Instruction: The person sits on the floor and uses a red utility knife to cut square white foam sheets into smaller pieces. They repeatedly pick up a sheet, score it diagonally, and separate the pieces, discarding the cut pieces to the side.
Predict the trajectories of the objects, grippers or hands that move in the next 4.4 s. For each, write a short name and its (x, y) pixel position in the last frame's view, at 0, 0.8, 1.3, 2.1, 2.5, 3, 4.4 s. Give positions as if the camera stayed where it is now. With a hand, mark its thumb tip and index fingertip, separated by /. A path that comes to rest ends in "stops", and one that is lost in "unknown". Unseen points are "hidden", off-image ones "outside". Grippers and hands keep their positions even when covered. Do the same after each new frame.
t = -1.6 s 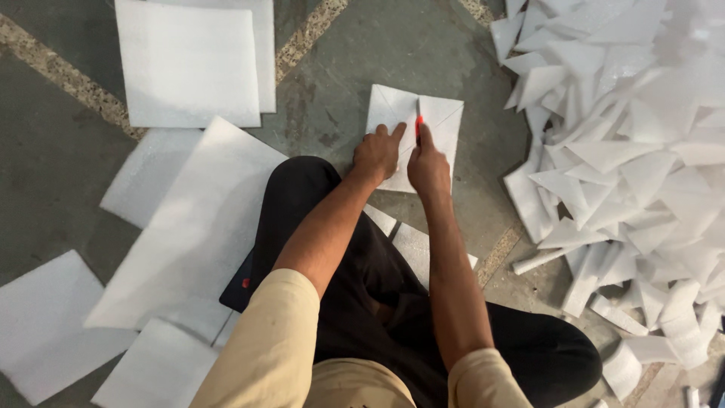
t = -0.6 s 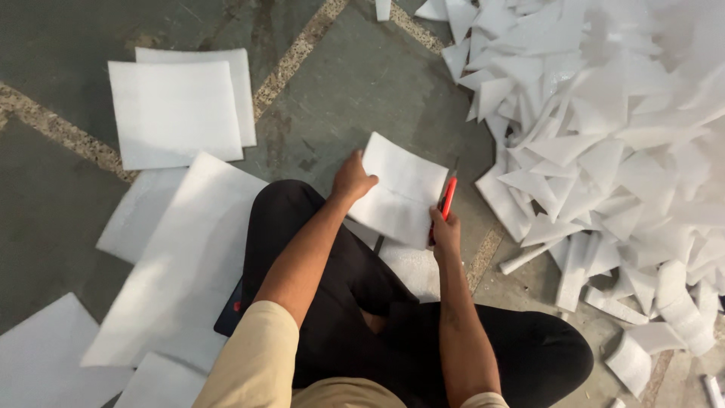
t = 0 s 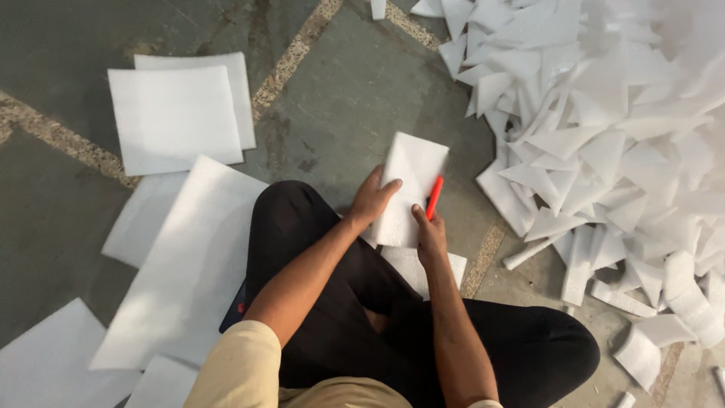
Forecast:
red utility knife: (434, 197) (426, 220) (463, 214) (466, 213) (468, 212) (444, 208) (368, 122)
square white foam sheet: (409, 189) (408, 228) (387, 193) hidden hidden hidden hidden
square white foam sheet: (176, 119) (176, 119) (176, 119) (176, 119) (176, 119) (169, 125) (371, 159)
left hand: (399, 180)/(395, 161) (399, 244)/(404, 216) (381, 187)/(380, 172) (719, 116)/outside (349, 114)/(319, 74) (239, 128)/(206, 101) (358, 167)/(356, 140)
right hand: (415, 207)/(415, 200) (403, 244)/(420, 217) (440, 220)/(443, 230) (469, 224)/(446, 227) (462, 218)/(447, 217) (436, 218)/(428, 218) (372, 150)/(373, 121)

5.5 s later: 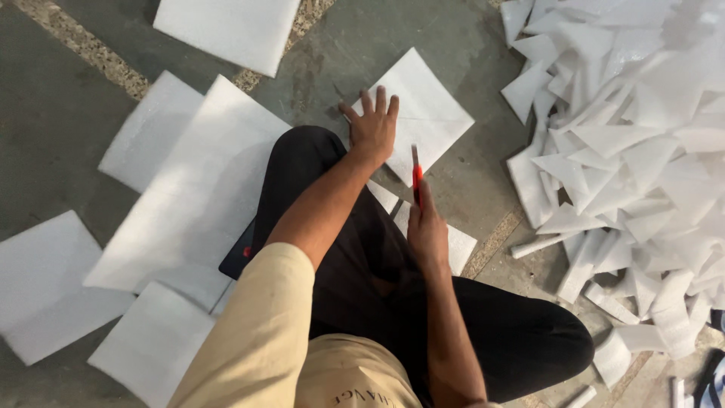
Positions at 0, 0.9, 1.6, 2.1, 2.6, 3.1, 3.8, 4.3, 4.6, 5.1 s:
red utility knife: (417, 179) (409, 173) (415, 130) (411, 161) (411, 214) (419, 116) (405, 222) (471, 182) (465, 183) (452, 182)
square white foam sheet: (409, 117) (410, 126) (410, 126) (410, 126) (419, 129) (411, 123) (411, 123) (430, 158) (425, 168) (421, 161)
left hand: (386, 138)/(393, 105) (384, 144)/(394, 99) (389, 163)/(390, 109) (391, 160)/(393, 108) (391, 143)/(390, 137) (394, 154)/(399, 107) (392, 149)/(403, 110) (399, 144)/(394, 111) (413, 150)/(404, 121) (412, 158)/(419, 141)
right hand: (414, 205)/(425, 178) (410, 197)/(415, 173) (410, 154)/(422, 127) (411, 185)/(415, 157) (408, 239)/(420, 213) (414, 143)/(425, 116) (406, 249)/(418, 221) (454, 194)/(455, 191) (444, 189)/(443, 186) (430, 184)/(433, 174)

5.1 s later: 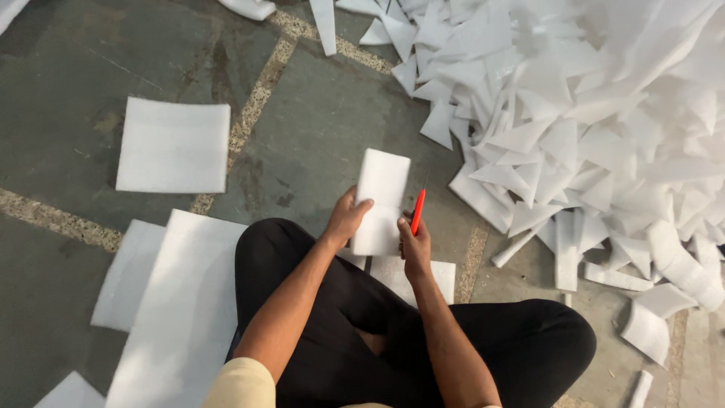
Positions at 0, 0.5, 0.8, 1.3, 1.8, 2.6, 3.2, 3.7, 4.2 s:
red utility knife: (418, 211) (405, 237) (413, 234) (463, 222) (461, 226) (433, 219) (421, 218) hidden hidden
square white foam sheet: (381, 203) (358, 197) (388, 258) (354, 202) (397, 274) hidden hidden hidden hidden
square white foam sheet: (173, 146) (173, 146) (173, 146) (173, 146) (173, 146) (161, 139) (38, 46) outside (21, 36)
left hand: (372, 203)/(374, 187) (359, 202)/(356, 190) (389, 265)/(392, 240) (357, 201)/(350, 187) (401, 276)/(406, 250) (246, 168)/(196, 140) (59, 65)/(38, 49) outside (15, 77)/(32, 58)
right hand: (399, 219)/(400, 211) (382, 248)/(392, 239) (390, 255)/(408, 230) (428, 230)/(437, 231) (455, 233)/(439, 236) (422, 223)/(416, 225) (405, 233)/(408, 226) unknown

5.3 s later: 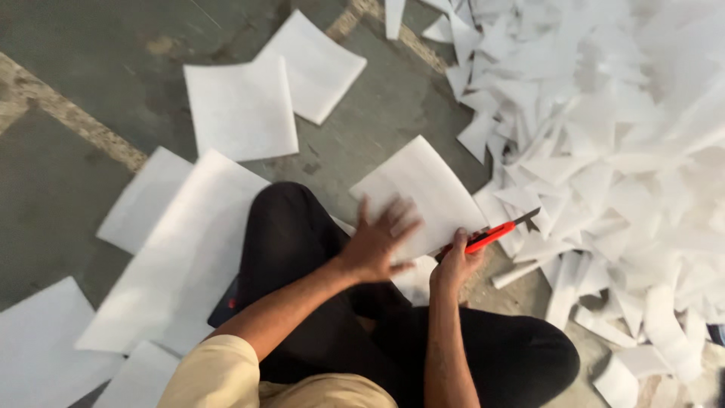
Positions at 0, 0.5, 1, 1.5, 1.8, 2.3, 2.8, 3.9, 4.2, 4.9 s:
red utility knife: (491, 236) (502, 229) (444, 219) (389, 144) (383, 123) (395, 211) (408, 231) (398, 247) (405, 227) (388, 159)
square white foam sheet: (419, 198) (437, 248) (383, 155) (386, 164) stops
left hand: (409, 255)/(410, 215) (409, 203)/(409, 197) (373, 174)/(348, 142) (368, 197)/(372, 148) (368, 195)/(370, 144) (370, 193)/(374, 145) (378, 192)/(375, 165) (374, 199)/(373, 150) (380, 195)/(370, 156) (373, 193)/(369, 153)
right hand: (460, 230)/(465, 234) (479, 234)/(472, 234) (431, 231)/(443, 215) (389, 170)/(393, 141) (383, 146)/(386, 121) (398, 229)/(397, 205) (411, 258)/(416, 229) (402, 268)/(403, 242) (405, 251)/(410, 224) (392, 182)/(391, 159)

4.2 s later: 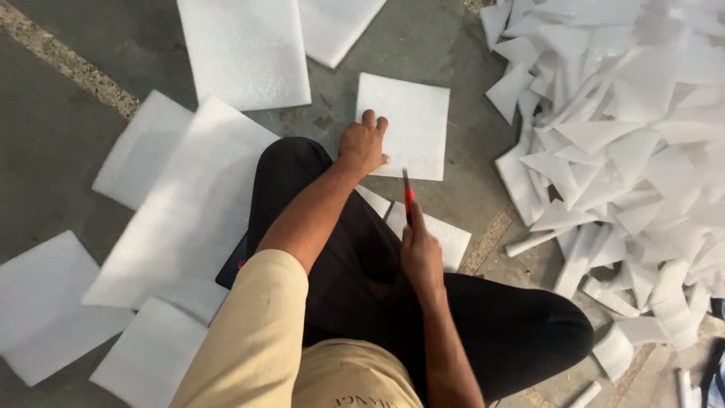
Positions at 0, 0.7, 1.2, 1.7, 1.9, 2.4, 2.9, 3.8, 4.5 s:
red utility knife: (409, 202) (400, 122) (406, 225) (405, 147) (406, 109) (402, 165) (457, 173) (447, 174) (428, 190)
square white foam sheet: (402, 127) (397, 128) (402, 121) (399, 128) (399, 128) (399, 128) (414, 142) (421, 157) (404, 199)
left hand: (387, 162)/(380, 116) (379, 159)/(380, 112) (380, 144)/(378, 138) (385, 159)/(389, 109) (382, 158)/(388, 110) (385, 155)/(389, 108) (384, 152)/(394, 123) (414, 152)/(414, 144) (397, 216)/(408, 182)
right hand: (406, 228)/(415, 199) (401, 149)/(404, 122) (405, 251)/(413, 224) (400, 172)/(412, 143) (402, 135)/(411, 108) (401, 184)/(404, 158) (445, 188)/(450, 183) (425, 181)/(421, 175) (403, 212)/(426, 183)

